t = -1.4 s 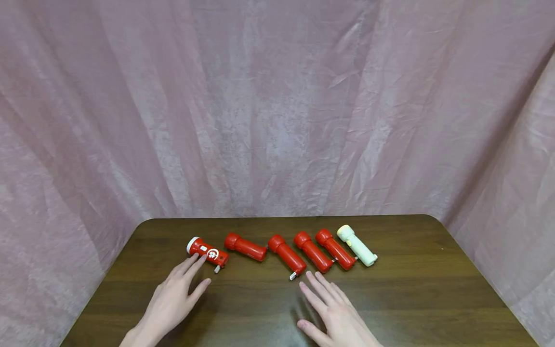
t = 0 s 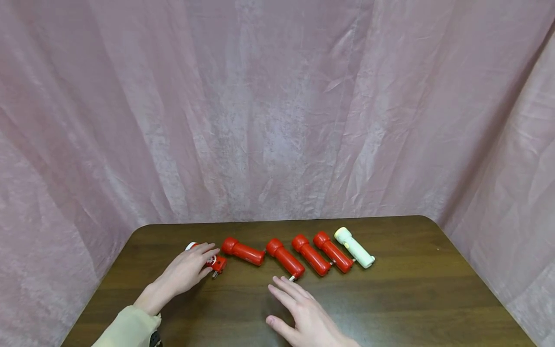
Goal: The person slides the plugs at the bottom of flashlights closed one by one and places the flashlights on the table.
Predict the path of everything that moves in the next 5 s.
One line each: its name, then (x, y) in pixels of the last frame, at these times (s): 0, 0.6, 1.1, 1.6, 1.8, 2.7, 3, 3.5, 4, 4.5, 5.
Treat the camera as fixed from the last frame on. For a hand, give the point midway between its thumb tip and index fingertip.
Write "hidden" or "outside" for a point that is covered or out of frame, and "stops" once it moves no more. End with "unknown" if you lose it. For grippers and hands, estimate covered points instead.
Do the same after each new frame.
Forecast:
red flashlight with white rim: (206, 257) (206, 258) (204, 267) (207, 272) (209, 275) (214, 280) (217, 282) (223, 287) (229, 294) (232, 296) (234, 300)
left hand: (214, 259) (215, 259) (213, 269) (215, 275) (217, 278) (219, 282) (221, 285) (226, 291) (233, 300) (235, 305) (236, 308)
right hand: (265, 300) (258, 299) (255, 301) (254, 301) (254, 301) (242, 286) (240, 285) (242, 292) (244, 301) (245, 304) (247, 308)

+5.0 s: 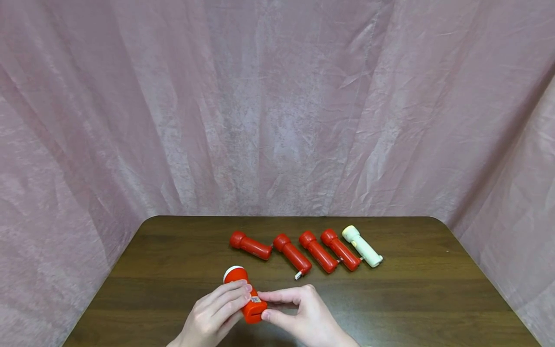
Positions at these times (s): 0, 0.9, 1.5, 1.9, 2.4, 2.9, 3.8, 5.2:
red flashlight with white rim: (245, 294) (249, 299) (256, 295) (256, 296) (256, 298) (256, 297) (254, 297) (261, 293)
left hand: (247, 302) (250, 309) (258, 306) (258, 308) (257, 311) (258, 310) (256, 311) (261, 307)
right hand: (256, 302) (260, 308) (267, 306) stops

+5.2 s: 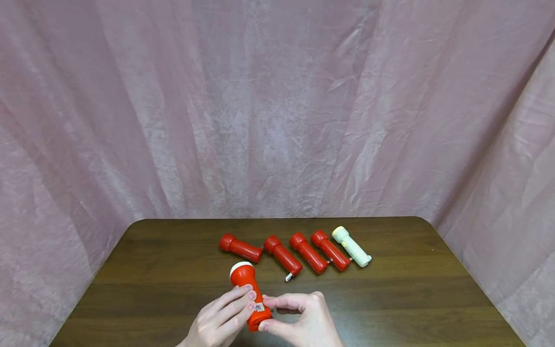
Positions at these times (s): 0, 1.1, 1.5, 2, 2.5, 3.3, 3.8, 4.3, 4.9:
red flashlight with white rim: (251, 296) (248, 296) (245, 298) (239, 301) (236, 302) (235, 298) (232, 296) stops
left hand: (251, 310) (248, 310) (244, 311) (239, 312) (237, 313) (235, 308) stops
right hand: (257, 311) (251, 311) (247, 313) (243, 312) (239, 311) (237, 309) (232, 306) stops

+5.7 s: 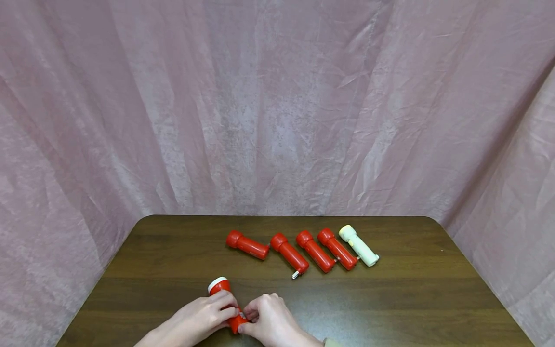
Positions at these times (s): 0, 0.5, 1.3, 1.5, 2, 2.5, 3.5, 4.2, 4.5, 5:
red flashlight with white rim: (228, 306) (223, 306) (215, 299) (213, 297) (206, 292) (200, 287) stops
left hand: (233, 321) (229, 320) (218, 319) (216, 316) (204, 311) (198, 305) (210, 287) (236, 263) (243, 260) (245, 251)
right hand: (237, 323) (232, 328) (221, 328) (219, 326) (211, 326) (213, 325) (245, 309) (278, 298) (282, 295) (284, 293)

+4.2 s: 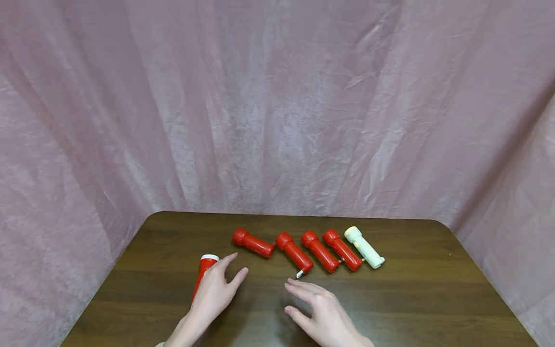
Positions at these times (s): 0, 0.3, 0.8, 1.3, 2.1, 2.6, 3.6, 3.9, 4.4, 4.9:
left hand: (241, 260) (248, 258) (250, 249) (249, 240) (253, 231) (250, 234) (244, 240) (248, 244) (249, 237) (253, 234)
right hand: (282, 296) (286, 293) (288, 291) (290, 287) (279, 280) (276, 281) (270, 265) (268, 263) (265, 259) (264, 257)

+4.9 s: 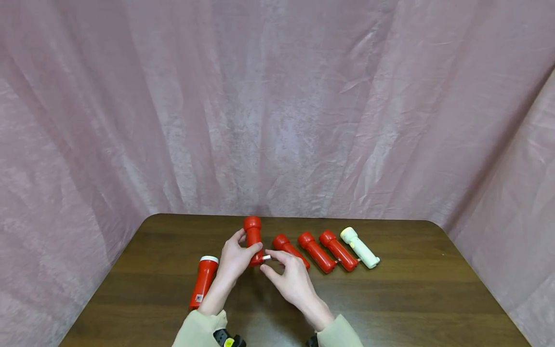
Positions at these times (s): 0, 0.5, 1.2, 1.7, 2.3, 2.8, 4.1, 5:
all-red flashlight: (254, 241) (257, 243) (263, 249) (267, 258) stops
left hand: (250, 235) (253, 237) (259, 244) (264, 254) stops
right hand: (261, 257) (263, 260) (269, 269) (274, 281) stops

